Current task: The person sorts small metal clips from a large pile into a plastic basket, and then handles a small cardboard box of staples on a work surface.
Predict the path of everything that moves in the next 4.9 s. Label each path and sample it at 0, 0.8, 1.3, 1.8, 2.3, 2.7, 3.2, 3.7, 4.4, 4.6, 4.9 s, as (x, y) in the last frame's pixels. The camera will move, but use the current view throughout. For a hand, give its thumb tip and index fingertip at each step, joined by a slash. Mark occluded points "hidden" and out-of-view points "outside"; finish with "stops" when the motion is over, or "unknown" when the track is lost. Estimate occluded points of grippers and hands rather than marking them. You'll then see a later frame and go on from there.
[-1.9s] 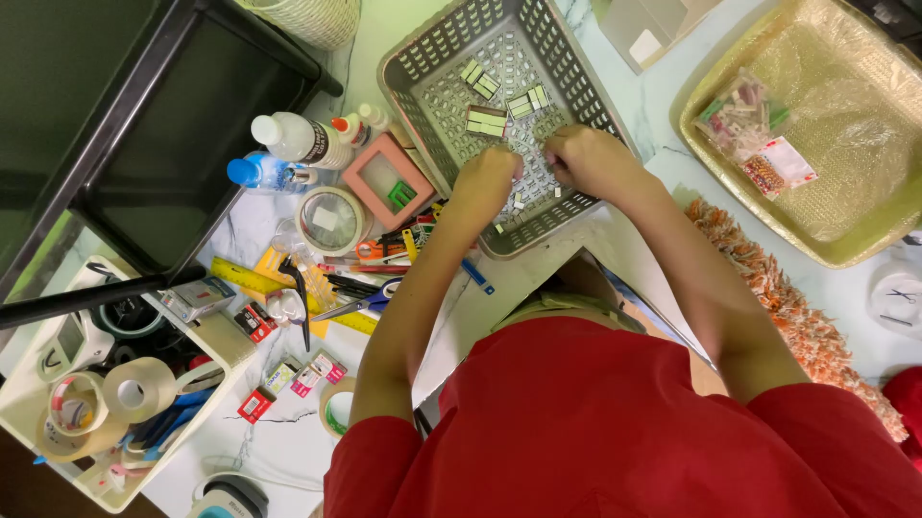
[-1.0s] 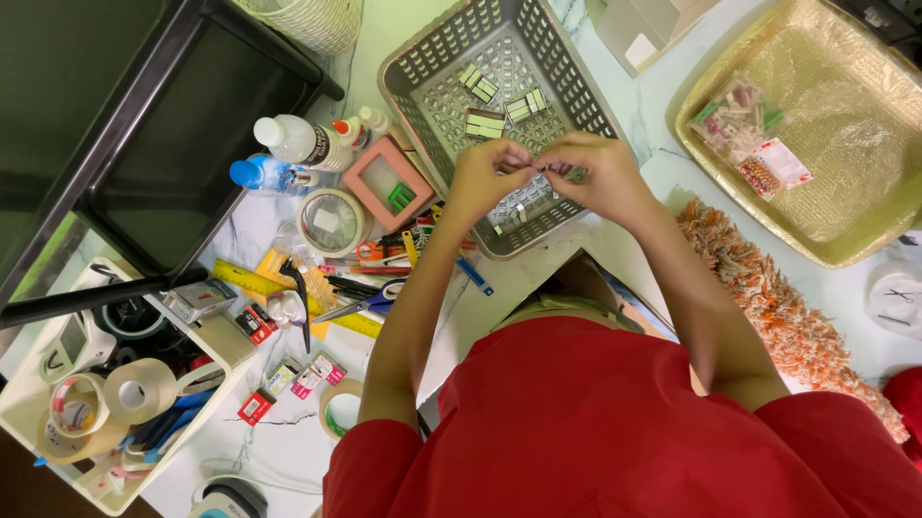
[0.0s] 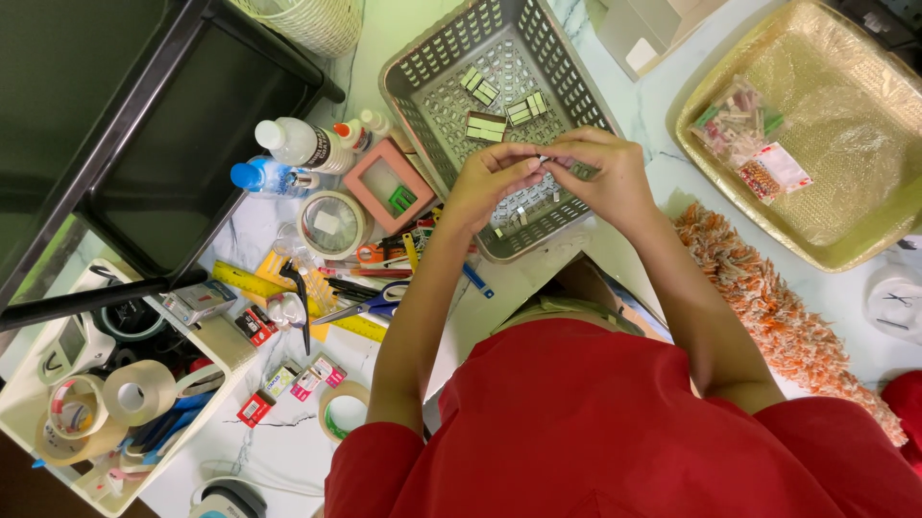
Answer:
small stack of staple strips: (543, 158) (539, 155) (540, 156) (540, 157) (538, 158) (521, 127) (528, 137) (521, 153) (516, 167) (525, 176) (525, 177)
short silver staple strip: (556, 196) (556, 196) (556, 196) (556, 196) (556, 196) (556, 196) (556, 196) (546, 188) (530, 158) (539, 156) (531, 162)
left hand: (531, 162)/(539, 151) (527, 158)/(534, 149) (529, 163)/(534, 151) (527, 162)/(536, 146) (529, 164)/(534, 151) (519, 134)/(515, 118) (522, 145)/(520, 134) (509, 161)/(509, 150) (504, 173)/(506, 164) (514, 182)/(518, 173) (512, 182)/(517, 170)
right hand: (550, 168)/(542, 147) (550, 163)/(549, 152) (548, 167)/(547, 152) (550, 165)/(549, 150) (547, 170)/(547, 156) (561, 152)/(561, 133) (570, 186)/(565, 182) (555, 193)/(553, 193) (545, 167)/(538, 158) (551, 161)/(546, 150) (545, 171)/(540, 154)

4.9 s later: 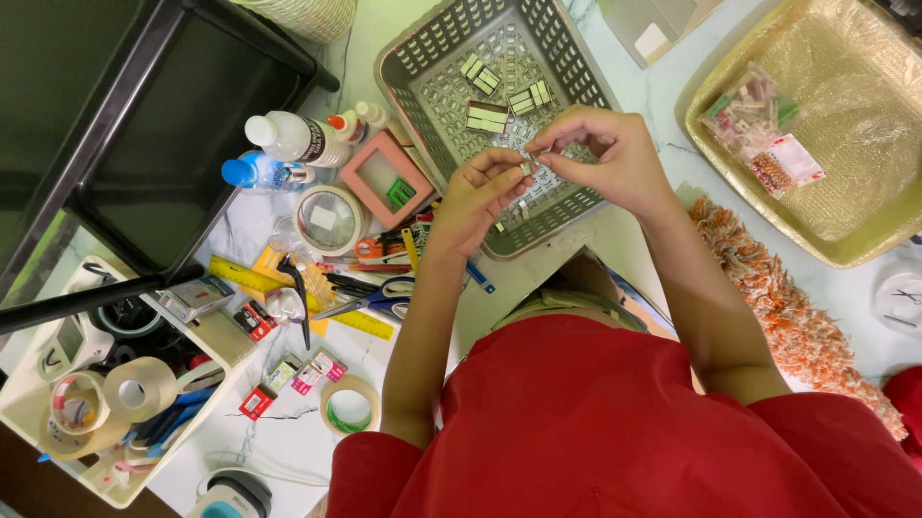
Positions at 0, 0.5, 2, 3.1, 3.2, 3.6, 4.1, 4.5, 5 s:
right hand: (547, 162)/(542, 144) (536, 171)/(528, 157) (523, 189)/(522, 168) (536, 180)/(540, 171) (537, 177)/(542, 170) (537, 180)/(543, 164) (540, 178)/(536, 162) (540, 210)/(526, 201) (532, 205)/(528, 200)

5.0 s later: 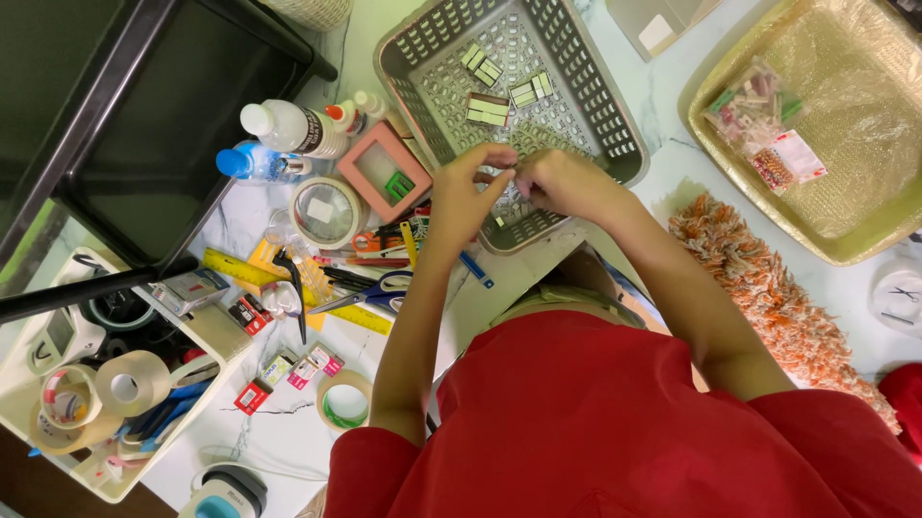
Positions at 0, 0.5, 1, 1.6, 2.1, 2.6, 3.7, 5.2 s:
small stack of staple strips: (514, 165) (507, 156) (501, 151) (513, 148) (518, 148) (513, 123) (541, 85) (540, 81)
short silver staple strip: (518, 199) (513, 194) (521, 141) (519, 146) hidden hidden hidden hidden
left hand: (510, 172)/(511, 149) (501, 164)/(497, 143) (497, 161)/(491, 141) (508, 159)/(495, 145) (510, 161)/(502, 151) (503, 127)/(497, 108) (521, 86)/(523, 79) (510, 167)/(513, 150)
right hand: (535, 200)/(531, 195) (523, 198)/(521, 199) (527, 143)/(531, 131) (528, 159)/(526, 142) (533, 161)/(528, 147) (524, 137)/(515, 114) (556, 88)/(551, 68) (547, 168)/(548, 161)

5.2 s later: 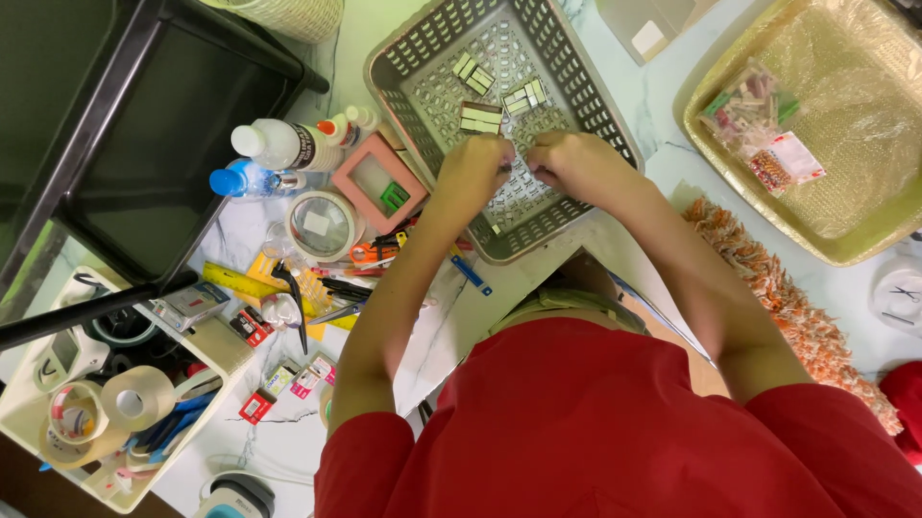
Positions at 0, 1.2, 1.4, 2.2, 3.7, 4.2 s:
small bunch of staple pieces: (507, 165) (526, 147) (530, 145) (528, 146) (518, 145) (513, 146)
left hand: (505, 177)/(507, 161) (518, 151)/(521, 141) (522, 153)/(522, 141) (517, 154)/(521, 139) (505, 151)/(513, 139) (498, 153)/(504, 141)
right hand: (542, 178)/(542, 171) (540, 150)/(531, 141) (543, 146)/(537, 139) (543, 156)/(539, 141) (559, 167)/(560, 163) (536, 159)/(535, 142)

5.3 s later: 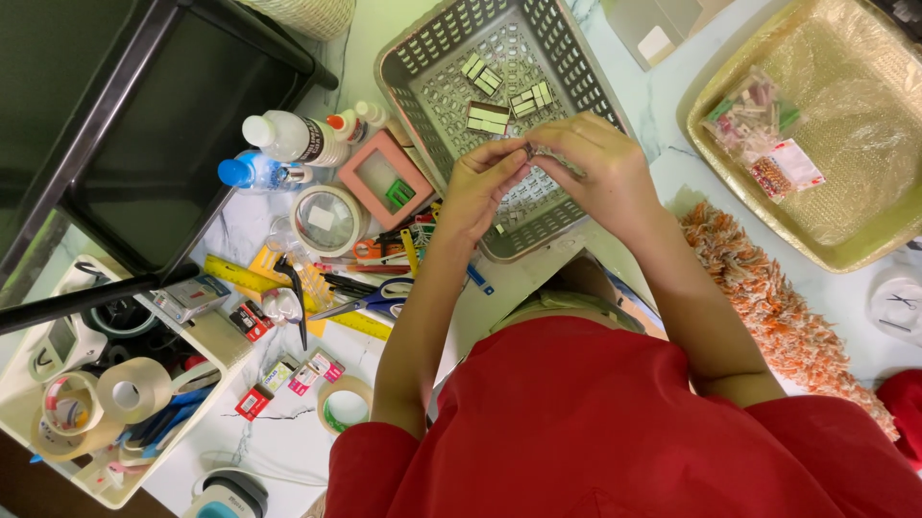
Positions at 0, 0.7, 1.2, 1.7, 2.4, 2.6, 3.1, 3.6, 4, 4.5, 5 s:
small bunch of staple pieces: (529, 148) (509, 130) (501, 111) (484, 67) (483, 81) (485, 88) (488, 88) (486, 85) (487, 80) stops
left hand: (515, 157)/(520, 143) (503, 139)/(507, 123) (493, 116)/(492, 98) (481, 73)/(476, 57) (480, 78)/(457, 54) (482, 84)/(466, 57) (482, 91)/(466, 60) (479, 90)/(464, 58) (480, 85)/(464, 56) stops
right hand: (537, 160)/(535, 138) (515, 148)/(512, 127) (507, 121)/(505, 102) (490, 78)/(492, 63) (496, 89)/(484, 65) (494, 97)/(486, 80) (493, 95)/(493, 79) (491, 95)/(491, 79) (493, 88)/(490, 75) stops

